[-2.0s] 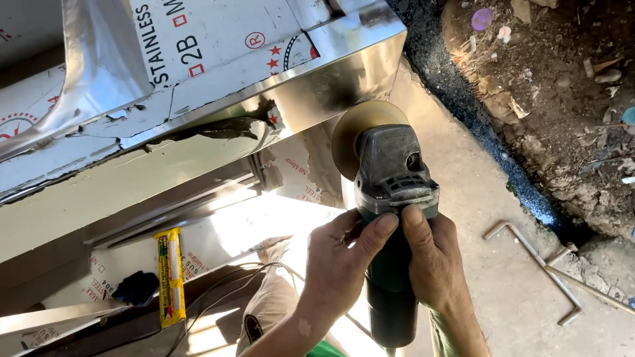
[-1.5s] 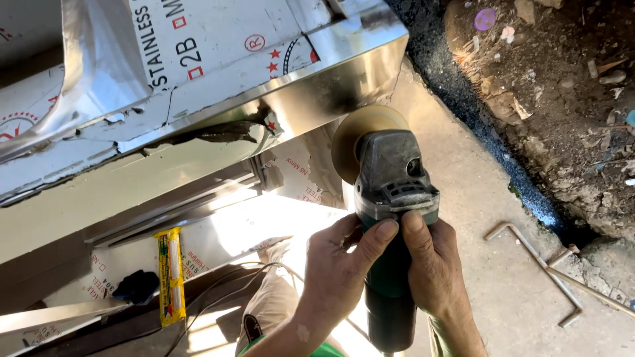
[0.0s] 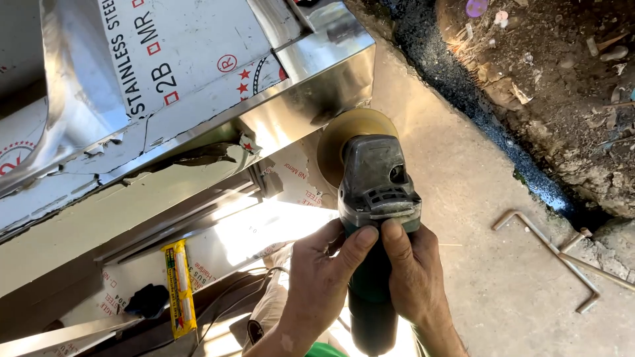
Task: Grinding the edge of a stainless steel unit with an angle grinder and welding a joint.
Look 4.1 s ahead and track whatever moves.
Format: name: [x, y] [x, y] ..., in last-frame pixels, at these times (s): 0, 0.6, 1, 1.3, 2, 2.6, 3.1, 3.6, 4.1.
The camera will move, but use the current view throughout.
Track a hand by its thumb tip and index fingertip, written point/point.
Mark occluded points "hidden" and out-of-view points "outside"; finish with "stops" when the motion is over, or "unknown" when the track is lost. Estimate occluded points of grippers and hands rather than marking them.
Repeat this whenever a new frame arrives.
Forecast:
teal angle grinder: [377, 218] [375, 218] [372, 238] [372, 234] [392, 215] [393, 211] [393, 216] [389, 217] [386, 220]
left hand: [369, 232]/[377, 227] [364, 234]/[374, 226] [362, 253]/[367, 248] [364, 248]/[367, 239] [393, 227]/[386, 227] [392, 225]/[384, 222] [386, 226]/[381, 224] [385, 229]/[382, 225] [385, 235]/[376, 230]
right hand: [395, 223]/[370, 226] [392, 225]/[367, 228] [387, 248]/[359, 246] [387, 246]/[358, 236] [414, 226]/[368, 228] [419, 225]/[369, 222] [419, 225]/[369, 223] [413, 229]/[367, 224] [412, 231]/[364, 231]

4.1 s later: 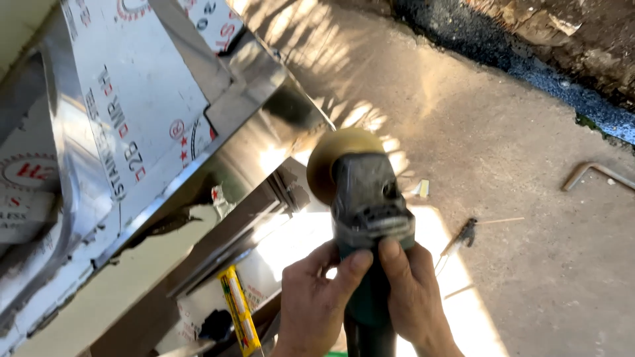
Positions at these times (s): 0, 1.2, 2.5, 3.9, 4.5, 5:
left hand: [363, 255]/[366, 245] [367, 248]/[365, 239] [371, 246]/[365, 232] [372, 251]/[360, 236] [373, 253]/[361, 239] [367, 252]/[371, 234]
right hand: [393, 243]/[360, 244] [398, 237]/[357, 240] [400, 235]/[357, 235] [399, 233]/[361, 239] [402, 234]/[371, 236] [397, 235]/[366, 236]

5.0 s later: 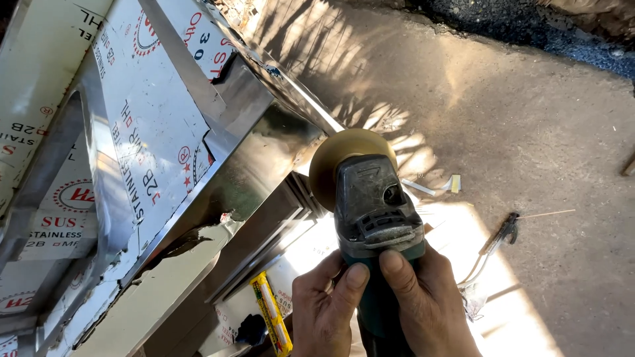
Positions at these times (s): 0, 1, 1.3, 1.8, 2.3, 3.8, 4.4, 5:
teal angle grinder: [379, 241] [381, 242] [384, 242] [401, 248] [390, 236] [408, 186] [411, 191] [412, 196]
left hand: [363, 266]/[372, 244] [357, 267]/[379, 244] [359, 266]/[379, 243] [368, 272]/[392, 247] [368, 259]/[386, 237] [420, 219]/[399, 192] [420, 225]/[400, 199] [416, 230]/[399, 204]
right hand: [394, 247]/[369, 245] [391, 254]/[378, 241] [393, 255]/[380, 241] [415, 265]/[396, 248] [410, 249]/[387, 234] [439, 146]/[387, 173] [461, 140]/[396, 167] [463, 154]/[399, 183]

